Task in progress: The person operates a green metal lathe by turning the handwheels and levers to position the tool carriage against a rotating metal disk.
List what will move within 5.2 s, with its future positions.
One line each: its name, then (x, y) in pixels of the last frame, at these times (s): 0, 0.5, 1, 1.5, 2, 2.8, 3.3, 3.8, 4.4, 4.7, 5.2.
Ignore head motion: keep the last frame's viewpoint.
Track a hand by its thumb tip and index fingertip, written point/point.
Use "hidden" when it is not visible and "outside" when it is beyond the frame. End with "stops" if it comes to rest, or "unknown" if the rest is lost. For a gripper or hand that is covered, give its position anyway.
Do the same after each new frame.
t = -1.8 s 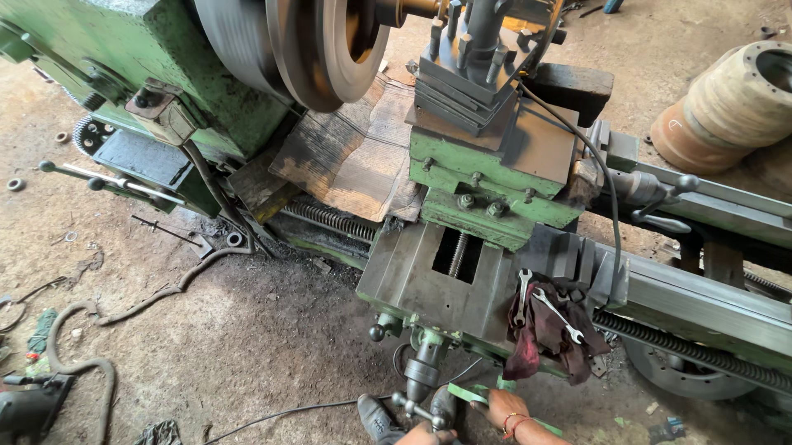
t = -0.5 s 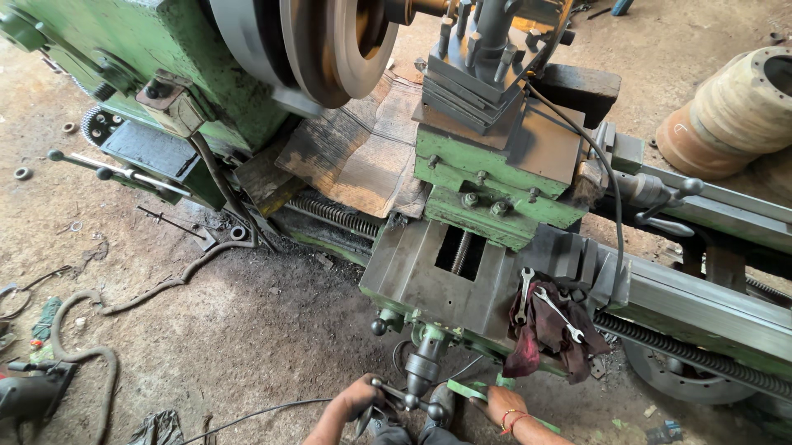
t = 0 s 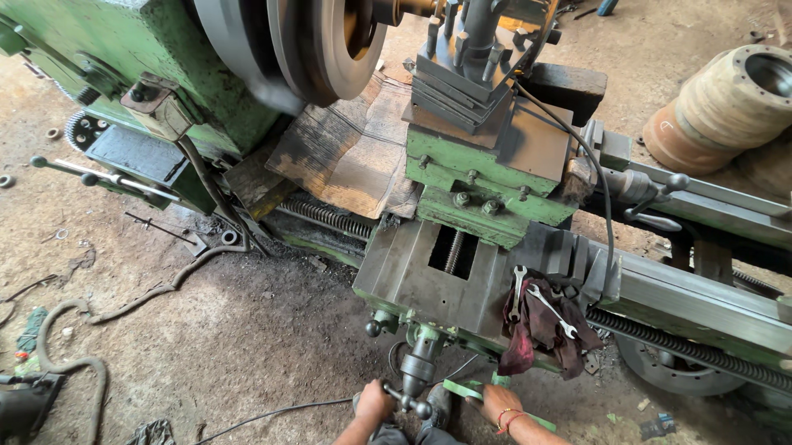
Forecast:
steel ball crank handle: (405, 399) (413, 403) (412, 401) (405, 396) (424, 404) (406, 393) (404, 398) (404, 398) (398, 409) (400, 403) (405, 397)
green handwheel: (495, 403) (495, 405) (479, 396) (484, 396) (483, 395) (485, 396) (482, 401) (484, 399) (472, 400) (471, 399) (484, 395)
left hand: (392, 393)/(390, 385) (447, 420)/(445, 418) (454, 417)/(454, 418) (396, 392)/(389, 387) (443, 421)/(453, 421) (396, 387)/(392, 389) (393, 386)/(371, 390) (391, 382)/(405, 416) (401, 390)/(405, 404) (410, 386)/(417, 402) (425, 390)/(420, 407)
right hand: (464, 398)/(475, 395) (478, 405)/(488, 386) (488, 405)/(507, 389) (498, 403)/(512, 389) (501, 406)/(508, 396) (503, 407)/(509, 398) (496, 409)/(506, 403) (503, 416)/(514, 405) (492, 409)/(503, 392) (486, 407)/(495, 394) (477, 392)/(482, 367)

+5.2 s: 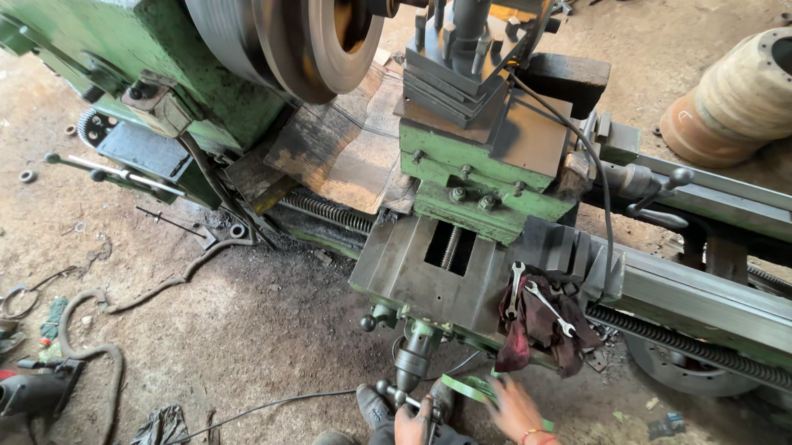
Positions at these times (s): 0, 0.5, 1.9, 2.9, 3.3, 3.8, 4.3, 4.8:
left hand: (429, 394)/(424, 412) (437, 406)/(423, 391) (433, 409)/(430, 394) (379, 385)/(389, 384) (399, 389)/(403, 392) (402, 394)/(392, 404) (399, 393)/(387, 398) (397, 396)/(373, 399)
right hand: (482, 398)/(488, 373) (415, 413)/(424, 408) (376, 389)/(393, 396) (403, 403)/(402, 397) (411, 407)/(411, 396) (415, 411)/(417, 413) (402, 392)/(407, 395) (393, 381)/(401, 387)

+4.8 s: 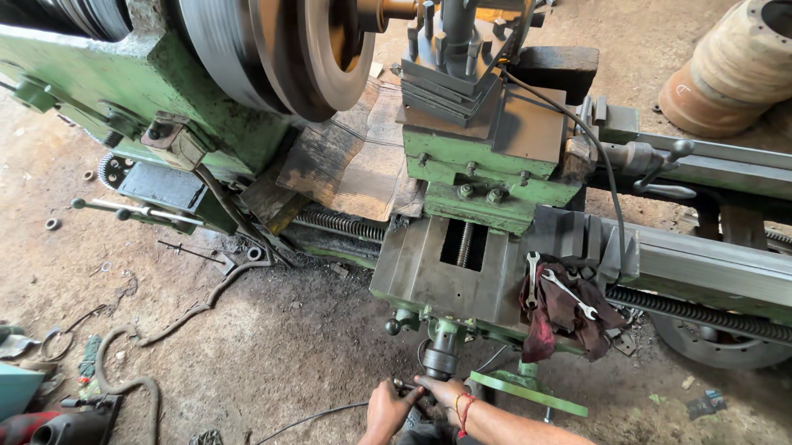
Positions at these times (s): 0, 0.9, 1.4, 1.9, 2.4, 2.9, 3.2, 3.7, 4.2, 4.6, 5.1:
green handwheel: (528, 393) (528, 393) (528, 393) (528, 393) (528, 393) (497, 383) (490, 381) (497, 384) stops
left hand: (423, 392)/(400, 396) (428, 383)/(433, 401) (436, 387)/(426, 397) (437, 388)/(431, 399) (436, 387)/(441, 400) (437, 387)/(445, 401) (437, 388)/(443, 403) (442, 388)/(444, 407) (462, 395)/(442, 403) (463, 394)/(439, 398) (457, 394)/(438, 390)
right hand: (418, 378)/(426, 383) (422, 374)/(420, 387) (425, 378)/(420, 387) (449, 374)/(439, 384) (455, 378)/(457, 378) (512, 393)/(517, 385) (500, 388)/(513, 385) (513, 395)/(520, 385) stops

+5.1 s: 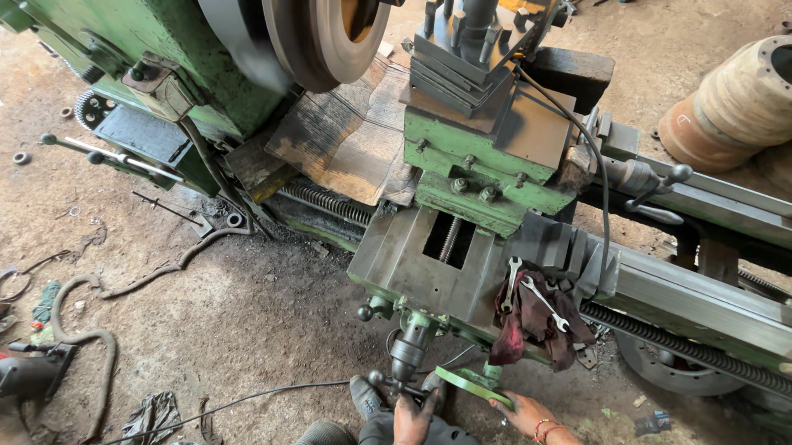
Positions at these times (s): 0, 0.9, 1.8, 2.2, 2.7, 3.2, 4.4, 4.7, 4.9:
green handwheel: (475, 387) (490, 390) (493, 391) (493, 392) (503, 397) stops
left hand: (436, 392)/(417, 386) (428, 393)/(416, 378) (416, 390)/(406, 377) (408, 393)/(400, 364) (407, 372)/(416, 378) (409, 379)/(406, 378) (405, 385)/(381, 382) stops
right hand: (487, 399)/(495, 393) (474, 394)/(474, 384) (471, 394)/(453, 381) (463, 387)/(447, 378) stops

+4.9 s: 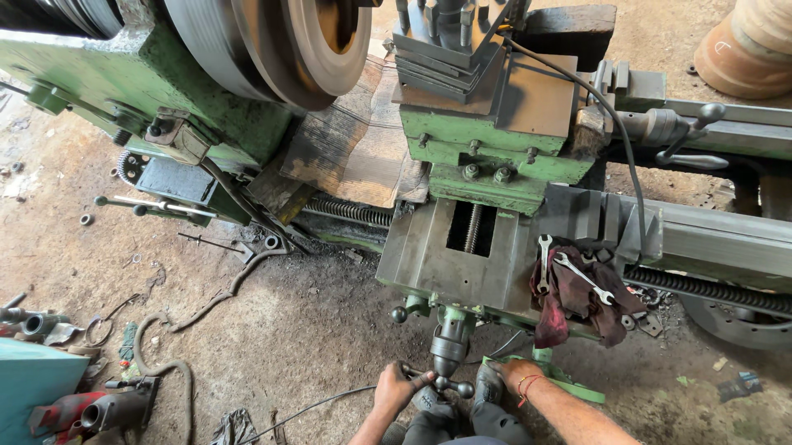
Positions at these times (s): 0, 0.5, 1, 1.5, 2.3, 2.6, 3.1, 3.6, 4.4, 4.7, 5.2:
green handwheel: (544, 377) (543, 378) (540, 376) (544, 380) (542, 381) (538, 380) (539, 380) (537, 377) (528, 374) (527, 375) (521, 370)
left hand: (433, 377)/(408, 379) (431, 376)/(405, 379) (425, 374)/(406, 377) (427, 371)/(441, 393) (435, 376)/(433, 386) (438, 378)/(437, 387) (442, 376)/(437, 386) (440, 372)/(444, 387) (443, 373)/(450, 384) (445, 374)/(449, 387) (454, 377)/(459, 391)

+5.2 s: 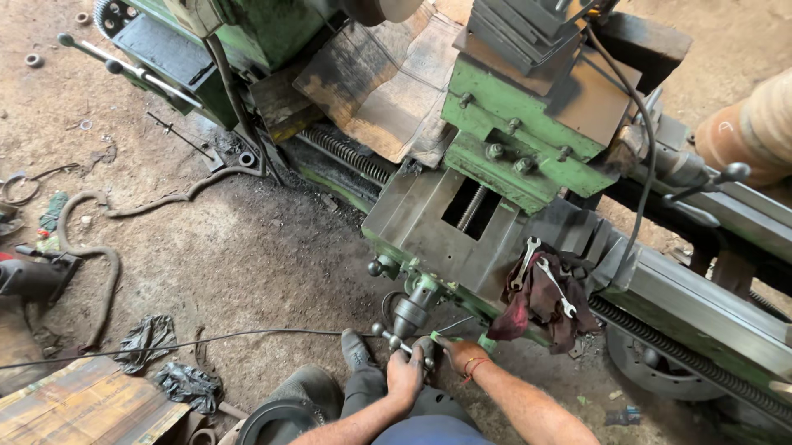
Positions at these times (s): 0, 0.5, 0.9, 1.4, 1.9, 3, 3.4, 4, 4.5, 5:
green handwheel: (476, 357) (477, 360) (474, 361) (475, 364) (476, 366) (479, 365) (477, 366) (479, 363) (484, 367) (489, 371)
left hand: (418, 346)/(416, 360) (420, 348)/(411, 363) (429, 353)/(410, 362) (433, 358)/(418, 363) (432, 358)/(418, 357) (426, 355)/(409, 361) (420, 351)/(409, 349) (405, 345)/(398, 327) (396, 351)/(391, 322) (400, 342)/(401, 343)

